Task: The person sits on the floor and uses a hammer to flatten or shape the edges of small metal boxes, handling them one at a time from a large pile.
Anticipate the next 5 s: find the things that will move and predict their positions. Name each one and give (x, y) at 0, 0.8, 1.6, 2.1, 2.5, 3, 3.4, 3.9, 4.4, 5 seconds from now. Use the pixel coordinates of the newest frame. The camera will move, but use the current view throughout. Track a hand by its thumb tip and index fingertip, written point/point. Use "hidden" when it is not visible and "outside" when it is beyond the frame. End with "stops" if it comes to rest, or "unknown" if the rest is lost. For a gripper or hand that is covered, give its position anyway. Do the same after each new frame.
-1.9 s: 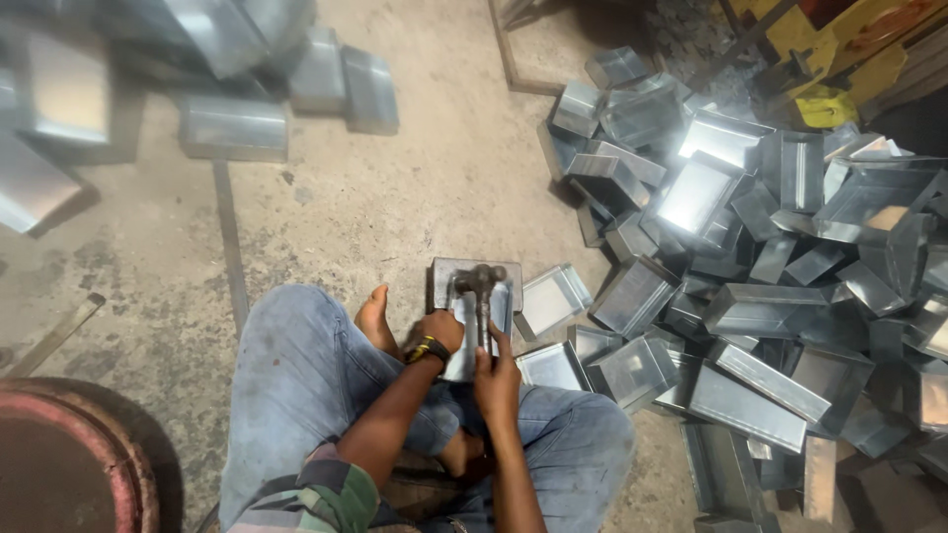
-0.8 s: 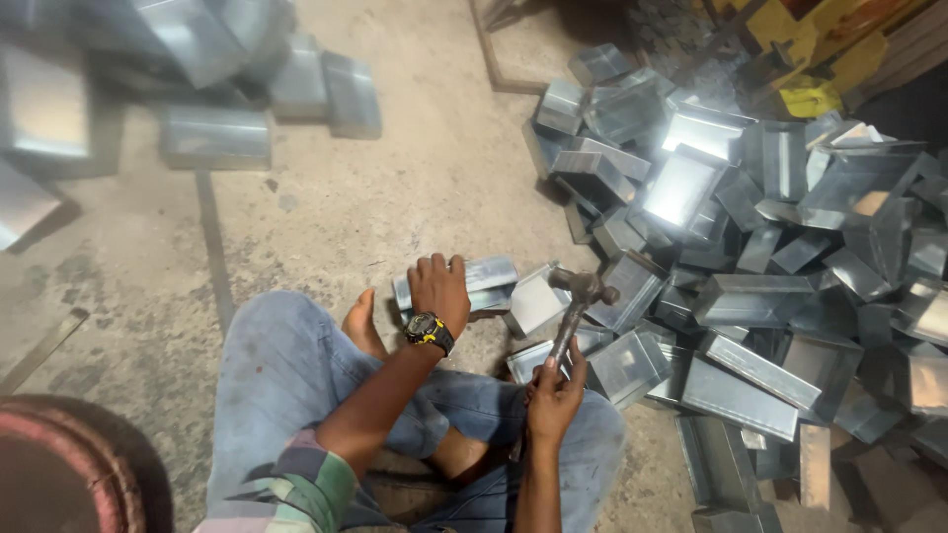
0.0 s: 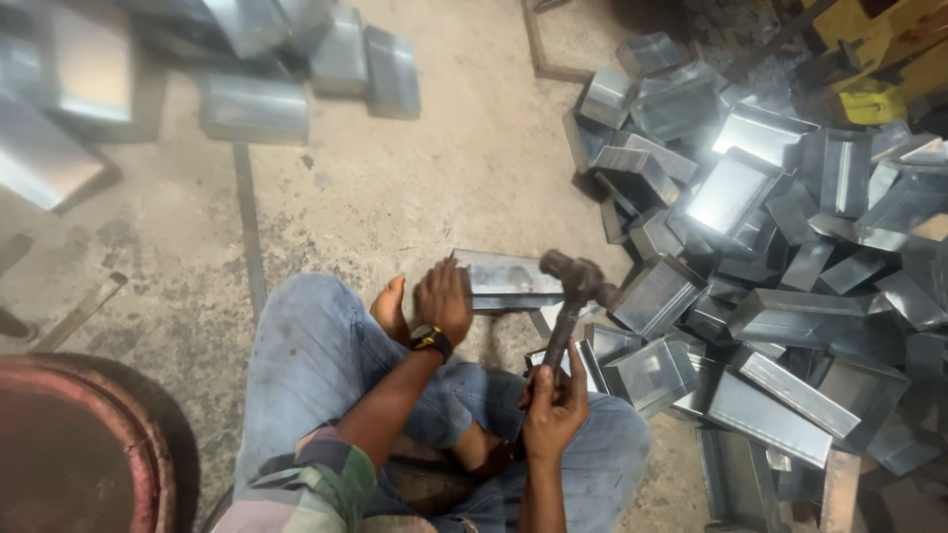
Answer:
ball-peen hammer: (564, 321) (528, 323) (562, 291) (553, 314) (575, 329) (664, 349) (812, 404) (909, 424) (673, 332) (641, 326)
open sheet-metal box: (504, 281) (522, 279) (519, 282) (517, 279) (515, 281) (498, 263) (511, 270) stops
left hand: (464, 290)/(457, 258) (471, 288)/(467, 265) (470, 296)/(464, 266) (470, 290)/(463, 259) (472, 293)/(462, 258) (490, 248)/(504, 237) (511, 251)/(522, 246) (510, 251)/(527, 245) (507, 253)/(526, 246) (505, 257)/(526, 246)
right hand: (545, 365)/(575, 337) (516, 368)/(533, 341) (534, 334)/(553, 298) (540, 363)/(549, 330) (551, 371)/(574, 344) (625, 390)/(680, 364) (771, 404)/(703, 357) (813, 430)/(900, 426) (654, 386)/(686, 348) (621, 375)/(652, 343)

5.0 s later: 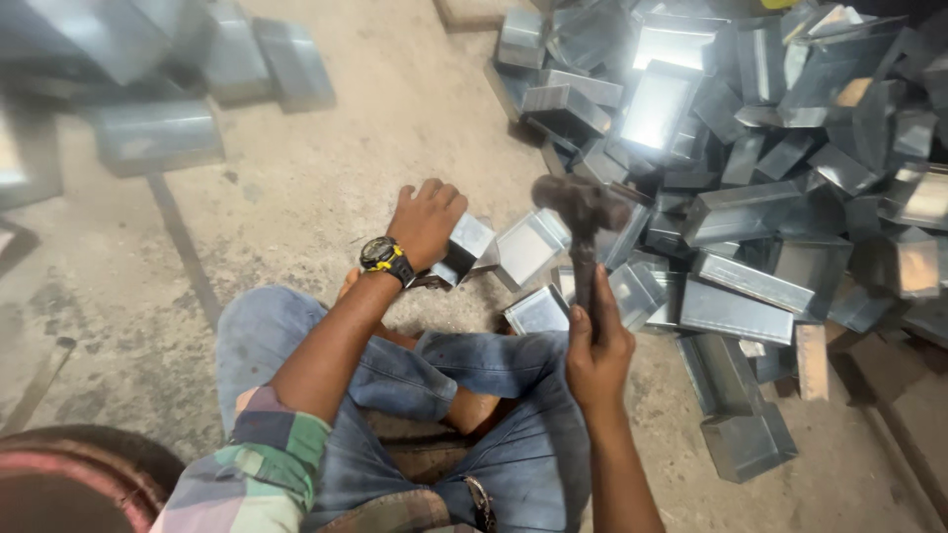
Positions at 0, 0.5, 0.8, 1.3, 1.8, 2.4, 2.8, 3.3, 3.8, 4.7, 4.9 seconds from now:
ball-peen hammer: (584, 259) (573, 285) (564, 268) (503, 270) (510, 282) (509, 297) (507, 295) (516, 296) (506, 300) (599, 308) (595, 301)
open sheet-metal box: (452, 244) (454, 245) (438, 290) (438, 288) (436, 288) (435, 285) (433, 285) (299, 71) hidden hidden hidden
left hand: (442, 229)/(460, 212) (423, 246)/(422, 221) (414, 277)/(407, 287) (408, 281)/(403, 291) (407, 282)/(400, 291) (413, 272)/(400, 286) (414, 280)/(402, 286) (261, 83)/(252, 91) (329, 156)/(311, 157) (546, 299)/(523, 299) (541, 295)/(535, 287)
right hand: (576, 311)/(598, 272) (568, 326)/(586, 294) (559, 311)/(577, 281) (502, 297)/(509, 272) (510, 314)/(520, 291) (510, 327)/(518, 304) (509, 325)/(518, 305) (515, 323)/(526, 301) (500, 327)/(504, 325) (580, 322)/(575, 332) (574, 318)/(570, 325)

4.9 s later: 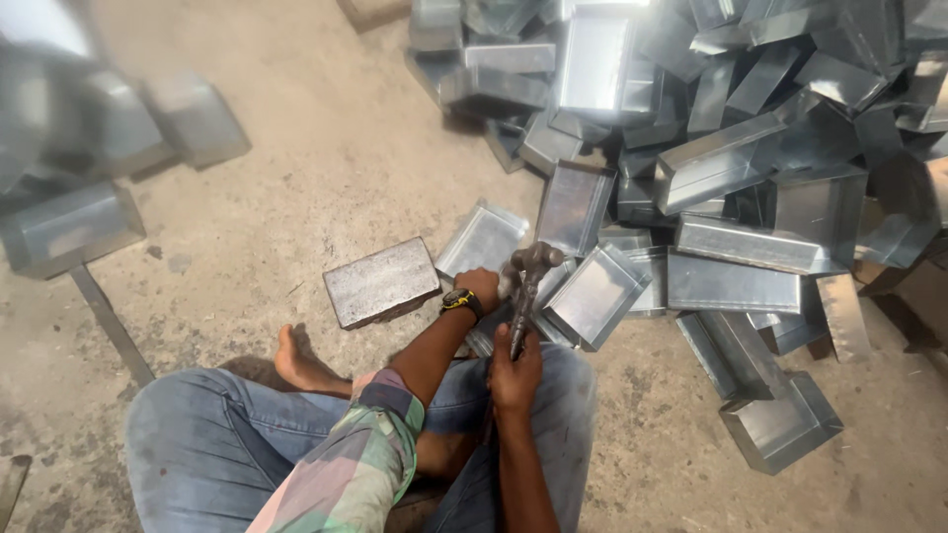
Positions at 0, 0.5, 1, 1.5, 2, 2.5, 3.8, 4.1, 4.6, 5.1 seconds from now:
ball-peen hammer: (526, 299) (516, 292) (474, 292) (453, 283) (455, 277) (444, 257) (480, 273) (444, 272) (443, 263) (468, 278)
open sheet-metal box: (481, 243) (409, 256) (384, 268) (387, 241) (377, 241) (372, 266) (373, 236) (369, 246) (374, 274) (373, 259)
left hand: (496, 289)/(491, 281) (392, 302)/(385, 300) (393, 255)/(357, 220) (384, 238)/(356, 198) (375, 246)/(348, 202) (374, 276)/(347, 231) (402, 257)/(364, 203) (403, 262)/(362, 208) (404, 298)/(374, 245) (369, 241)/(369, 233)
right hand: (502, 323)/(503, 330) (493, 323)/(499, 333) (465, 331)/(463, 322) (454, 310)/(457, 320) (454, 304)/(460, 303) (448, 291)/(455, 285) (475, 315)/(473, 315) (448, 304)/(455, 307) (448, 299)/(453, 298) (471, 315)/(462, 313)

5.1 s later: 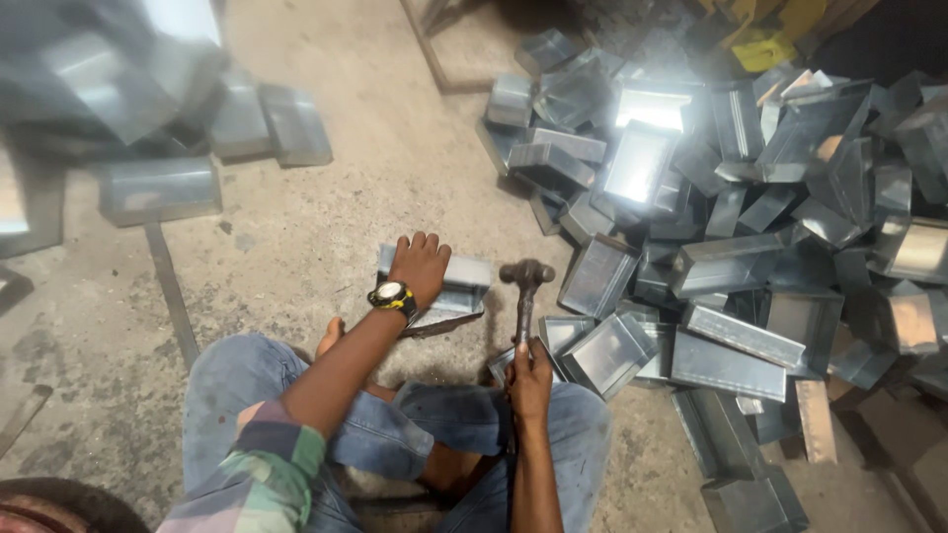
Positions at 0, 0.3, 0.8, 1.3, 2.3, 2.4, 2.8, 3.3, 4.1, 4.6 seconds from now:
ball-peen hammer: (524, 312) (608, 327) (551, 305) (525, 309) (493, 316) (454, 313) (516, 297) (466, 308) (553, 280) (546, 316)
open sheet-metal box: (436, 283) (434, 287) (428, 285) (429, 286) (446, 293) (458, 292) (460, 291) (461, 291) (433, 276) (436, 270)
left hand: (437, 266)/(438, 260) (448, 294)/(440, 270) (442, 294)/(434, 270) (443, 293)/(435, 271) (410, 308)/(395, 275) (407, 308)/(394, 273) (409, 308)/(398, 274) (416, 309)/(401, 276) (429, 261)/(433, 251) (398, 264)/(379, 226)
right hand: (523, 344)/(511, 343) (570, 359)/(559, 340) (541, 344)/(530, 340) (518, 343)/(506, 336) (476, 342)/(474, 347) (459, 339)/(465, 349) (475, 320)/(463, 306) (462, 339)/(476, 317) (542, 332)/(562, 299) (544, 358)/(557, 332)

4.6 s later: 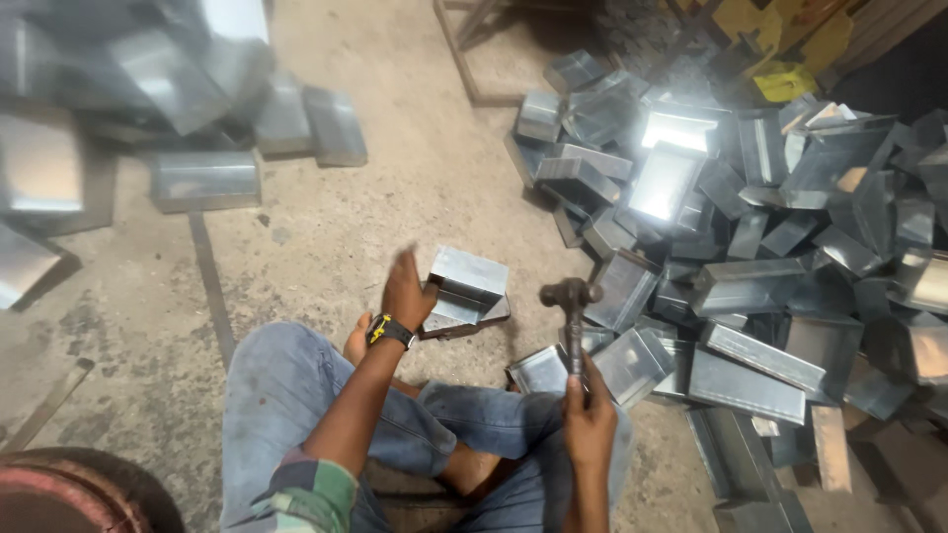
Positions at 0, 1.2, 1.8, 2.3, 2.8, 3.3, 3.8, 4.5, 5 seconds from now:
ball-peen hammer: (573, 335) (544, 346) (538, 343) (591, 339) (471, 313) (475, 326) (489, 342) (462, 335) (532, 316)
open sheet-metal box: (467, 284) (451, 308) (456, 306) (475, 301) (480, 303) (477, 302) (476, 301) (476, 302) (459, 300)
left hand: (430, 277)/(415, 239) (452, 300)/(454, 290) (451, 308)/(455, 279) (432, 321)/(421, 296) (428, 318)/(419, 290) (424, 317)/(418, 292) (427, 323)/(419, 296) (424, 314)/(419, 293) (466, 284)/(466, 277)
right hand: (571, 375)/(583, 351) (533, 384)/(548, 358) (531, 379)/(546, 356) (556, 379)/(588, 344) (482, 350)/(492, 321) (479, 373)/(490, 342) (487, 387)/(502, 352) (474, 381)/(487, 344) (528, 361)/(547, 331)

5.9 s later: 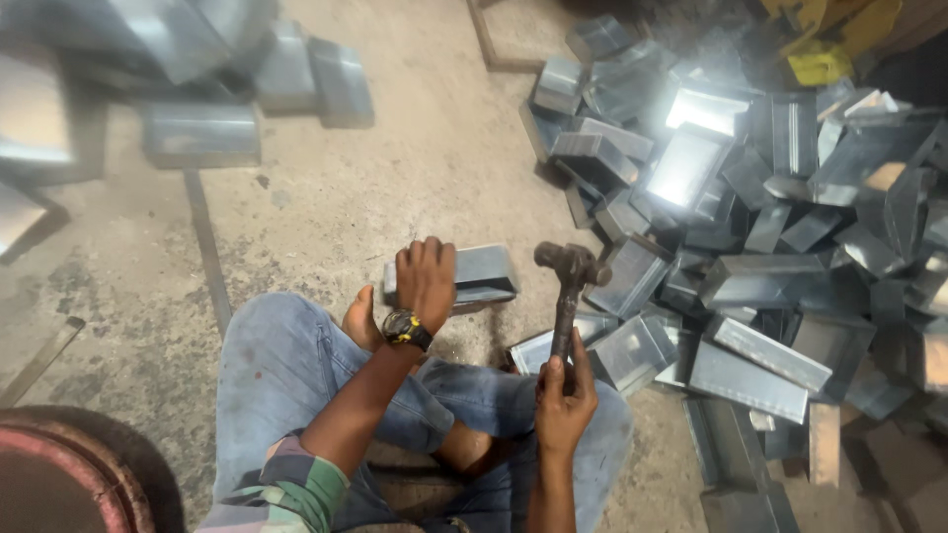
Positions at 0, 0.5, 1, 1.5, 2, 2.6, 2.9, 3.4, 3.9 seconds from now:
ball-peen hammer: (564, 311) (528, 310) (552, 305) (508, 285) (508, 292) (578, 326) (552, 325) (498, 279) (504, 315)
open sheet-metal box: (452, 275) (451, 280) (474, 275) (491, 280) (486, 276) (472, 276) (477, 281) (494, 283) (488, 274)
left hand: (440, 269)/(445, 259) (460, 276)/(463, 259) (463, 288)/(462, 261) (460, 293)/(460, 272) (462, 289)/(457, 263) (448, 273)/(456, 247) (428, 291)/(425, 266) (443, 294)/(435, 268) (434, 293)/(422, 269)
right hand: (550, 355)/(574, 328) (526, 349)/(542, 325) (539, 356)/(562, 323) (519, 335)/(523, 290) (521, 350)/(531, 312) (571, 373)/(591, 346) (545, 374)/(567, 343) (501, 325)/(514, 287) (502, 357)/(520, 332)

